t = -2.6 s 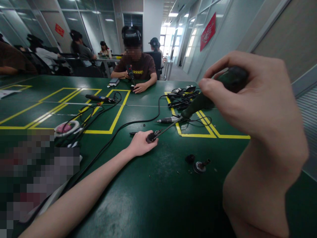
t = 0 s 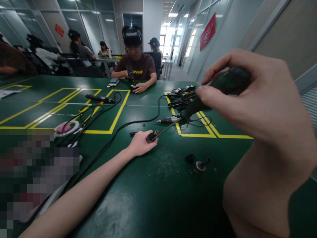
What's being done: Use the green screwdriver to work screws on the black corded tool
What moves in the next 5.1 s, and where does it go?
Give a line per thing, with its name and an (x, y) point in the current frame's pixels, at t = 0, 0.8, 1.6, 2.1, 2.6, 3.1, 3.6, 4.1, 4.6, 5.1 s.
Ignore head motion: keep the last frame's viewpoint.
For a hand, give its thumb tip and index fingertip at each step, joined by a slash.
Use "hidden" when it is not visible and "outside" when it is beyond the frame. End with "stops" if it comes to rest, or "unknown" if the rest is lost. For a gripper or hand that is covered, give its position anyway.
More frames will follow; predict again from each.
right hand: (200, 92)/(206, 90) (200, 86)/(207, 89) (196, 81)/(206, 90) (199, 86)/(205, 88) (200, 88)/(203, 88) (196, 78)/(208, 89) (190, 77)/(208, 92) (191, 79)/(207, 93) (191, 72)/(207, 91) (192, 72)/(206, 92)

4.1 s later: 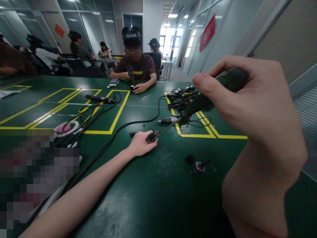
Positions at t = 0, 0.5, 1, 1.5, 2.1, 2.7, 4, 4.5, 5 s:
right hand: (191, 81)/(207, 94) (190, 74)/(207, 92) (192, 74)/(206, 94) (196, 78)/(207, 93) (200, 85)/(203, 89) (194, 78)/(205, 92) stops

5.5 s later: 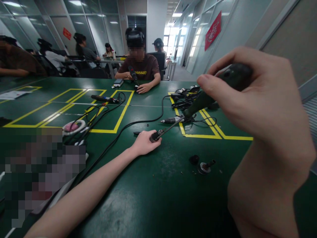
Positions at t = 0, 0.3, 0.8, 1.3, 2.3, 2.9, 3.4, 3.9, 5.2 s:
green-handled screwdriver: (200, 102) (198, 101) (196, 100) (194, 98) (196, 100) (198, 102) (197, 100) stops
right hand: (194, 78)/(205, 87) (193, 75)/(206, 86) (194, 73)/(204, 84) (193, 79)/(201, 80) (203, 74)/(205, 84) (194, 76)/(206, 87) (198, 80)/(205, 83) (192, 85)/(204, 82) (176, 120)/(180, 111)

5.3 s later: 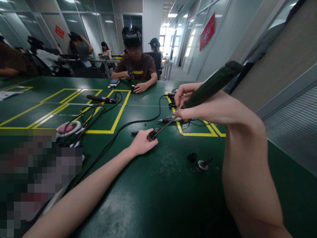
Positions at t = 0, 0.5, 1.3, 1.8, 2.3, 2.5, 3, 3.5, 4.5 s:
green-handled screwdriver: (194, 100) (189, 99) (189, 98) (190, 99) (191, 99) (191, 99) (194, 100) (191, 99) (187, 95)
right hand: (176, 119)/(177, 109) (168, 117)/(190, 124) (165, 119)/(183, 121) (165, 120)/(180, 121) (165, 119)/(180, 122) (164, 120)/(179, 122) (165, 124)/(179, 125) (164, 124)/(177, 123) (164, 90)/(172, 114)

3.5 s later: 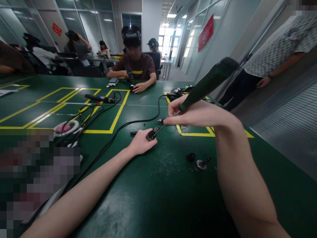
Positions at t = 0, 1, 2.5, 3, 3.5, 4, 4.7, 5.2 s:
green-handled screwdriver: (191, 100) (187, 96) (196, 98) (190, 95) (193, 95) (192, 94) (193, 95) (190, 93)
right hand: (164, 124)/(176, 123) (165, 91)/(172, 115) (169, 111)/(179, 110) (167, 111)/(177, 104) (163, 110)/(175, 103) (164, 107)/(175, 105) (161, 106)/(177, 103) (160, 101)/(175, 103)

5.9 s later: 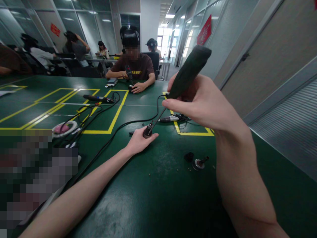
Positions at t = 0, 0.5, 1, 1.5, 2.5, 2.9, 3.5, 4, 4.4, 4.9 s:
green-handled screwdriver: (177, 89) (183, 97) (182, 95) (182, 95) (172, 87) (168, 84) (168, 82) (161, 88) (164, 90) (161, 91)
black corded rotary tool: (148, 132) (149, 133) (149, 133) (149, 134) (146, 130) (145, 130) (151, 134) stops
left hand: (157, 134)/(149, 138) (156, 136)/(149, 139) (156, 135)/(149, 139) (157, 136)/(149, 140) (155, 132)/(153, 129) (155, 132)/(150, 134) (163, 137)/(156, 138) (161, 141)/(156, 140) stops
right hand: (157, 107)/(164, 94) (157, 112)/(168, 106) (158, 111)/(168, 105) (155, 110)/(166, 105) (154, 98)/(173, 65) (158, 94)/(170, 43) (156, 85)/(171, 33) (145, 99)/(150, 93) (151, 110)/(154, 105) (155, 113)/(153, 105)

